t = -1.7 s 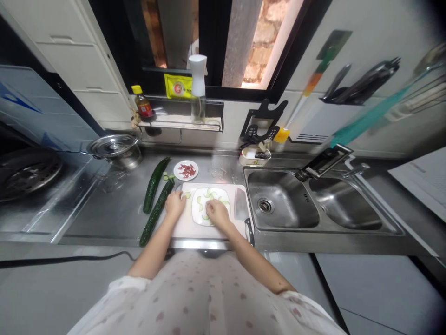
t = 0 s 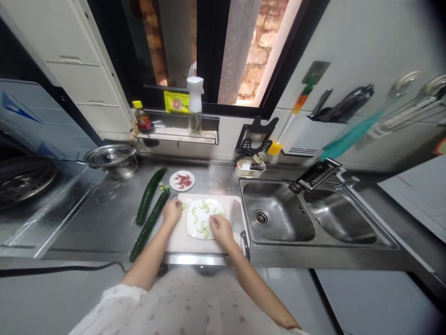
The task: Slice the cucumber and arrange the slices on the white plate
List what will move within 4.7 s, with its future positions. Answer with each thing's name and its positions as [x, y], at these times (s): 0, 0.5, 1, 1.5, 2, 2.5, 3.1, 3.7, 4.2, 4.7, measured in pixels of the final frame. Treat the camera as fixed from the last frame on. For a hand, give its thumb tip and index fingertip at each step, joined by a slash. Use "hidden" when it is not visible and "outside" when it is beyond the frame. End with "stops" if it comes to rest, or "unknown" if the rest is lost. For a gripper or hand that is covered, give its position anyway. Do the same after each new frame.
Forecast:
thin cucumber slice: [183, 206] [186, 203] [196, 206] [195, 204] [197, 209] [197, 209] [195, 209] stops
left hand: [179, 205]/[181, 204] [184, 201]/[183, 201] [195, 203]/[194, 202] [191, 198]/[193, 199] [194, 200]/[199, 204] [196, 205]/[195, 196] [197, 205]/[190, 191] [195, 204]/[189, 191] [192, 209]/[189, 204] [190, 214]/[190, 212]
right hand: [212, 219]/[208, 219] [210, 214]/[206, 213] [200, 203]/[197, 199] [201, 202]/[199, 205] [201, 202]/[198, 205] [200, 203]/[200, 206] [200, 205]/[199, 208] [200, 205]/[199, 208] [201, 205]/[199, 207] [200, 210]/[199, 211]

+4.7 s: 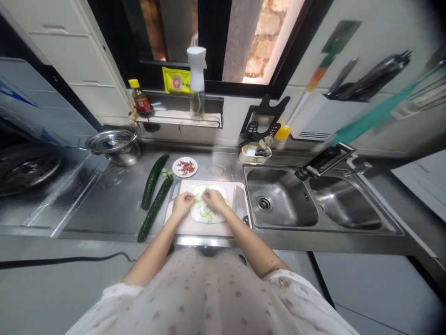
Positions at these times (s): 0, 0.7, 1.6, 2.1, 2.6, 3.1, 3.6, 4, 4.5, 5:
left hand: [194, 200]/[194, 198] [193, 200]/[193, 199] [192, 209]/[198, 203] [193, 208]/[198, 203] [194, 208]/[199, 202] [194, 207]/[199, 201] [191, 206]/[197, 202] [193, 207]/[199, 202] [192, 205]/[198, 200] [197, 210]/[203, 206]
right hand: [204, 196]/[203, 197] [202, 197]/[203, 199] [204, 202]/[204, 204] [204, 204]/[203, 204] [203, 205]/[203, 205] [203, 204]/[203, 204] [207, 203]/[206, 204] [206, 204]/[205, 205] [210, 206]/[209, 205] [223, 209]/[220, 209]

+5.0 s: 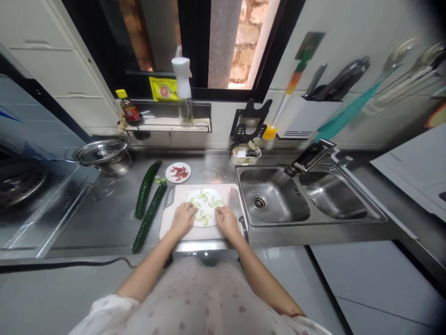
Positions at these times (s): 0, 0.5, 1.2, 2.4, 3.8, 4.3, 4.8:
small red chili piece: hidden hidden hidden [194, 183] [201, 190] stops
left hand: [192, 214]/[198, 210] [181, 192]/[183, 189] [180, 176]/[178, 176] [193, 182]/[193, 183] [199, 191]/[199, 192] [203, 191]/[201, 193] [203, 192]/[201, 193]
right hand: [218, 211]/[215, 211] [215, 212]/[212, 212] [221, 213]/[217, 212] [211, 186]/[209, 188] [206, 193]/[206, 195] stops

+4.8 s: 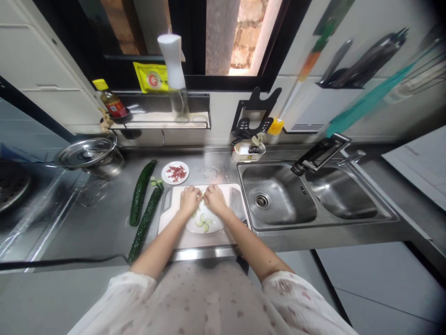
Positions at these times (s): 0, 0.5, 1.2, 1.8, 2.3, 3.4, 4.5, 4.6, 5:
small red chili piece: hidden hidden hidden hidden hidden hidden [197, 186] [201, 188] [206, 193]
left hand: [202, 195]/[200, 195] [202, 196]/[200, 195] [202, 196]/[201, 196] [193, 190]/[193, 190] [171, 182]/[170, 181] [175, 177]/[172, 178] [197, 184]/[197, 187] [200, 187]/[200, 190] [205, 192]/[205, 195]
right hand: [205, 197]/[205, 197] [207, 196]/[206, 196] [206, 197]/[206, 196] [210, 199]/[209, 199] [213, 220]/[210, 223] [216, 220]/[214, 222] [210, 191]/[209, 193] stops

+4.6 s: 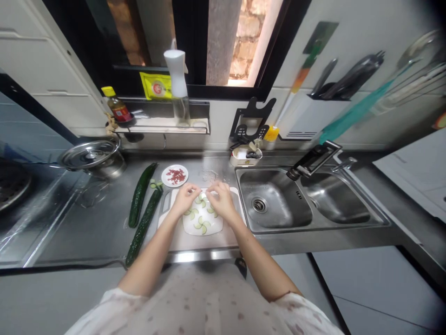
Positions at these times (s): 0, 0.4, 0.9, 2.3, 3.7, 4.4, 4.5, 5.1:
small red chili piece: [200, 190] [205, 195] [206, 200] [214, 206] [214, 207] [214, 208] [214, 207] hidden
left hand: [199, 189]/[199, 192] [204, 194]/[204, 197] [205, 201]/[204, 201] [211, 207]/[211, 207] [211, 207]/[211, 207] [212, 208]/[211, 207] [211, 207]/[210, 207] [199, 198]/[198, 197]
right hand: [208, 192]/[206, 194] [208, 196]/[206, 197] [216, 200]/[215, 201] [216, 208]/[215, 208] [218, 208]/[217, 206] [217, 208]/[217, 206] [218, 208]/[218, 206] [220, 210]/[218, 212]

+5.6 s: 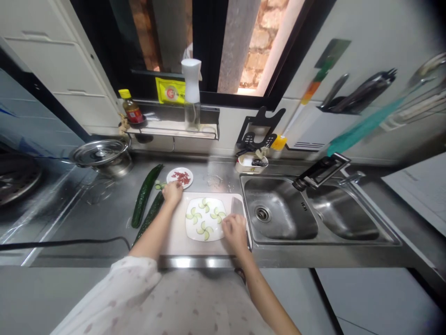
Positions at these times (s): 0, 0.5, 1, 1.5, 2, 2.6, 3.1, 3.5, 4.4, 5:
small red chili piece: hidden hidden hidden [181, 178] [185, 181] [200, 200] [204, 205] [204, 209] [203, 222] [203, 227]
left hand: [181, 185]/[181, 184] [185, 182]/[185, 179] [186, 180]/[184, 178] [184, 178]/[182, 178] [186, 184]/[187, 186] [200, 200]/[200, 202] [201, 206]/[201, 208] [201, 210]/[201, 211] [196, 221]/[196, 220] [200, 228]/[200, 226]
right hand: [225, 221]/[223, 224] [227, 222]/[225, 225] [228, 223]/[226, 225] [228, 222]/[225, 225] [221, 218]/[219, 221] [211, 203]/[209, 204] [207, 206]/[206, 207] [206, 210]/[205, 212] [207, 225]/[207, 226] [206, 228]/[205, 229]

